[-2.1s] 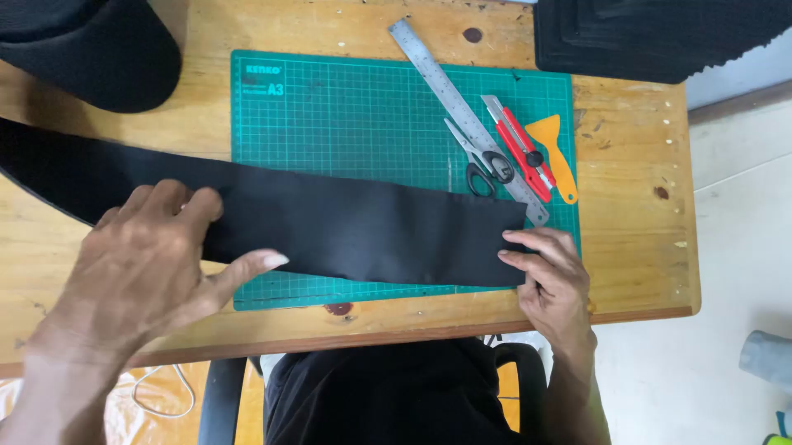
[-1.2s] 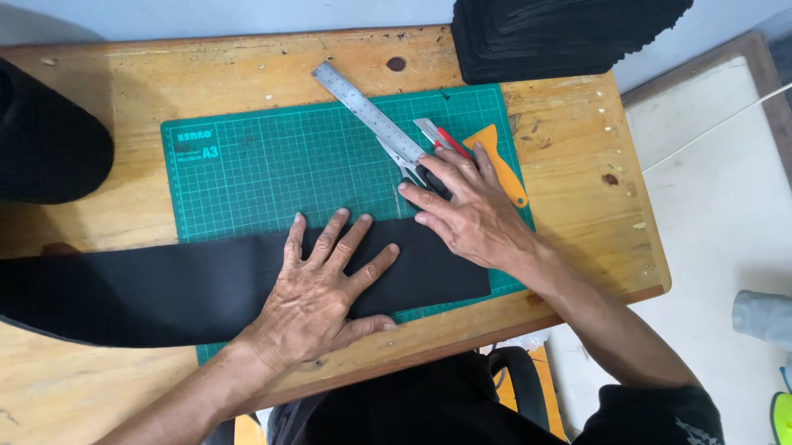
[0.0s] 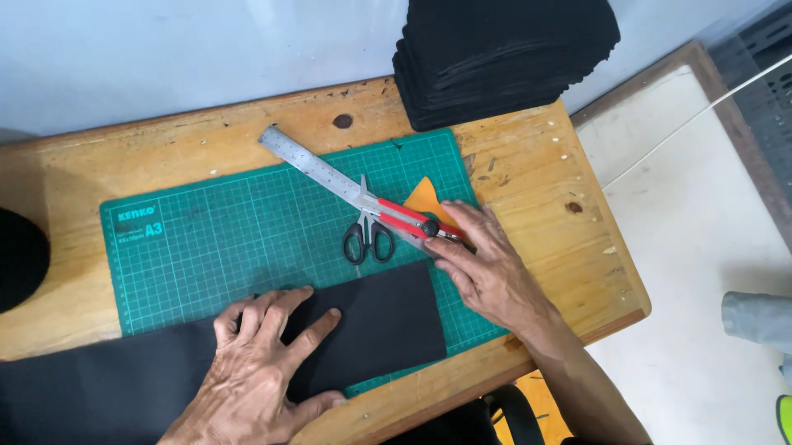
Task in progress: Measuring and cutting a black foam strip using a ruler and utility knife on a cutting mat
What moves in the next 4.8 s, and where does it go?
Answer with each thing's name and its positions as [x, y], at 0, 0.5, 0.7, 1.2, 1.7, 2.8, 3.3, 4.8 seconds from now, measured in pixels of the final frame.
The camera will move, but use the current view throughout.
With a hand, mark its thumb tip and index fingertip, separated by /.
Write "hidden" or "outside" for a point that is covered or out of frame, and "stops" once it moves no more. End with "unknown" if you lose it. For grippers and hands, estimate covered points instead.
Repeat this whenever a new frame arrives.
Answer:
long black foam strip: [179, 371] [181, 376] [180, 381] [217, 373] [234, 342] [238, 314] [251, 314] [271, 317]
steel ruler: [355, 194] [350, 211] stops
red utility knife: [412, 221] [429, 181] stops
orange plastic scraper: [428, 201] [449, 168] [461, 173] stops
left hand: [341, 399]/[335, 313] [346, 396]/[339, 313] [345, 397]/[340, 310] [379, 391]/[365, 301] [391, 352]/[379, 268] [397, 339]/[398, 264] [429, 331]/[408, 261] [435, 310]/[429, 244]
right hand: [441, 263]/[429, 240] [448, 235]/[442, 213] [425, 327]/[425, 274] [440, 289]/[442, 287] [454, 257]/[457, 256] [458, 265]/[456, 261] [470, 267]/[456, 256] [484, 291]/[475, 278]

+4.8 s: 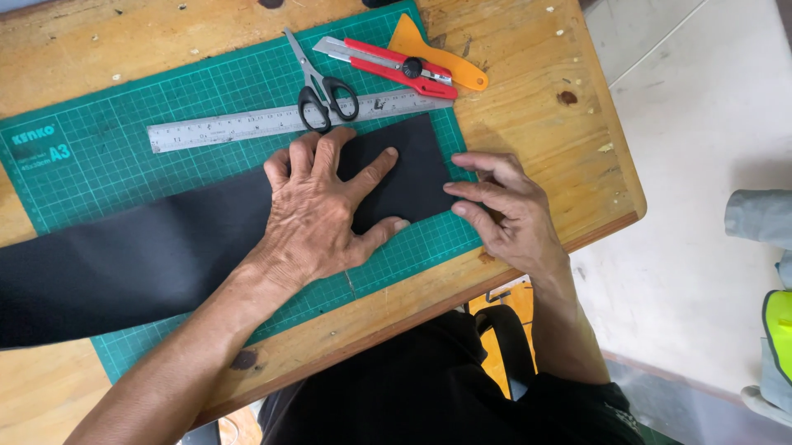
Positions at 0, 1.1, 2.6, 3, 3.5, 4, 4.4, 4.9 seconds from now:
long black foam strip: [210, 241] [218, 236] [220, 235] [204, 241] [191, 243] [161, 255] [150, 259] [139, 260]
left hand: [403, 225]/[391, 150] [402, 222]/[392, 147] [404, 221]/[395, 148] [400, 223]/[391, 151] [379, 224]/[381, 166] [319, 247]/[308, 180] [310, 253]/[298, 187] [292, 258]/[295, 207]
right hand: [455, 200]/[446, 187] [457, 189]/[443, 189] [458, 190]/[440, 189] [433, 198]/[436, 196] stops

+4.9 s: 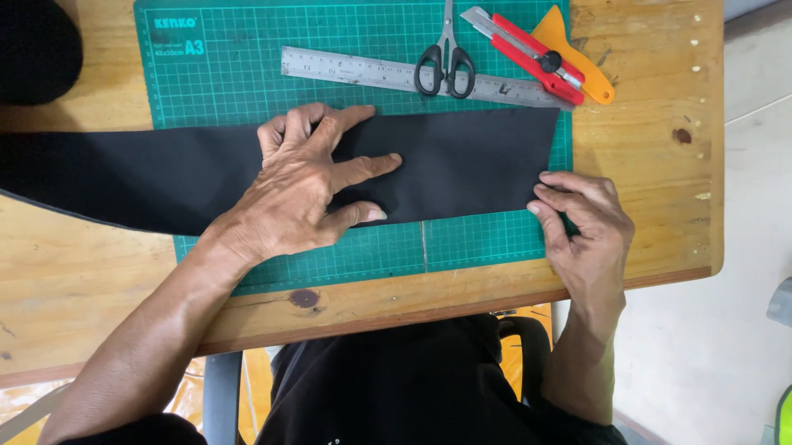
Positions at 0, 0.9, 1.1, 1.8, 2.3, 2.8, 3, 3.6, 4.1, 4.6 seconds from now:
long black foam strip: [241, 173] [220, 174] [221, 173] [289, 175] [289, 173] [293, 174] [291, 174] [231, 179] [233, 179] [245, 180]
left hand: [381, 214]/[399, 165] [336, 227]/[361, 171] [334, 223]/[360, 174] [331, 220]/[355, 181] [330, 219]/[354, 181] [332, 220]/[355, 183] [331, 221]/[355, 182] [330, 222]/[357, 178] stops
right hand: [532, 197]/[536, 188] [531, 197]/[535, 187] [530, 197]/[535, 184] [545, 194]/[536, 187] [554, 193]/[538, 185] [560, 203]/[539, 183] [546, 192]/[541, 185] [543, 189]/[537, 184] stops

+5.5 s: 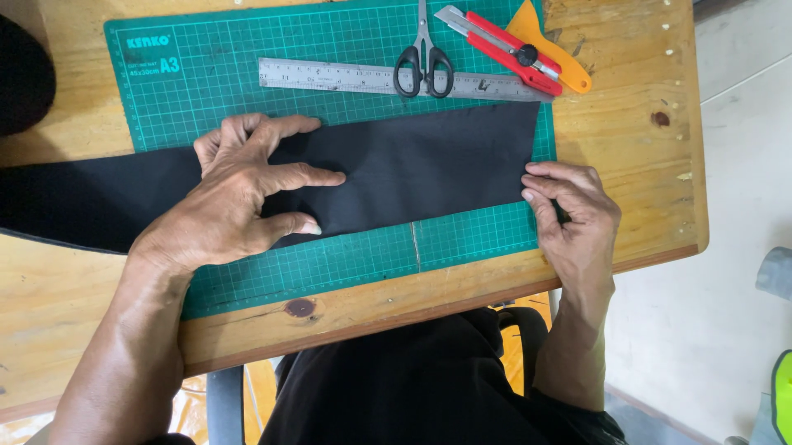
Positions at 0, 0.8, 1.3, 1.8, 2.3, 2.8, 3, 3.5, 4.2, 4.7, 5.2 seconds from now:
long black foam strip: [229, 198] [226, 196] [228, 196] [248, 193] [291, 193] [288, 189] [285, 191] [270, 192] [226, 197] [252, 193] [265, 192]
left hand: [314, 235]/[343, 186] [314, 234]/[334, 192] [310, 229]/[327, 186] [315, 222]/[318, 181] [309, 226]/[318, 183] [311, 225]/[320, 183] [313, 226]/[320, 184] [318, 226]/[323, 184] [317, 224]/[315, 182] stops
right hand: [527, 185]/[523, 180] [528, 186]/[523, 179] [527, 186]/[523, 179] [533, 185]/[526, 180] [568, 197]/[533, 180] [516, 191]/[523, 127] [518, 192]/[522, 122] [522, 187]/[524, 118] [521, 186]/[520, 115] [523, 189]/[520, 119] [534, 190]/[522, 121]

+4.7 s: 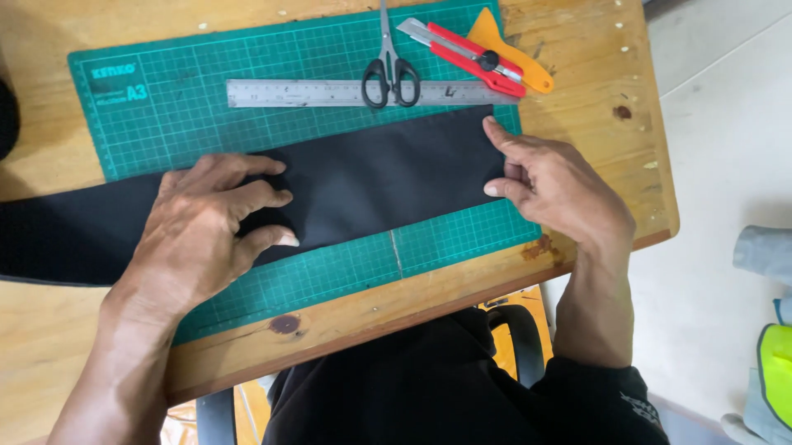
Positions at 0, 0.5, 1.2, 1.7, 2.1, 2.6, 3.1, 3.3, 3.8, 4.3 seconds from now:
long black foam strip: [223, 213] [236, 211] [202, 215] [194, 220] [210, 217] [201, 215] [198, 220] [197, 219] [194, 218] [191, 219]
left hand: [283, 239]/[285, 201] [289, 242]/[288, 202] [299, 248]/[285, 202] [297, 247]/[285, 203] [295, 256]/[284, 204] [294, 259]/[286, 203] [292, 257]/[286, 201] [291, 256]/[285, 200] stops

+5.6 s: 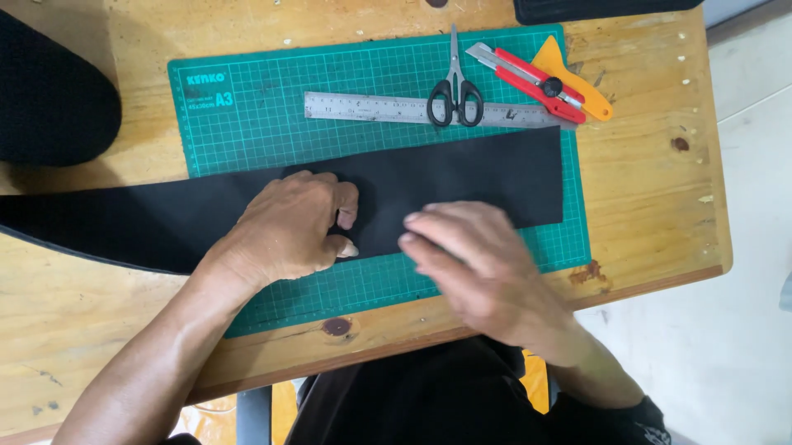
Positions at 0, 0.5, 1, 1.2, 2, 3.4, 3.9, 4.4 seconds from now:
long black foam strip: [247, 216] [245, 214] [242, 214] [241, 215] [250, 210] [233, 215] [234, 216] [220, 219]
steel ruler: [439, 111] [439, 111] [439, 111] [439, 111] [439, 111] [408, 83] [382, 123] [341, 227]
left hand: [353, 251]/[345, 227] [349, 248]/[347, 207] [347, 250]/[350, 191] [345, 251]/[348, 187] [334, 247]/[346, 190] [350, 257]/[345, 185] [343, 246]/[349, 178] [317, 215]/[330, 179]
right hand: [417, 259]/[404, 239] [381, 267]/[356, 241] [373, 276]/[356, 246] [374, 277]/[356, 245] [517, 235]/[537, 182] [373, 66]/[384, 76] outside [367, 178]/[368, 113]

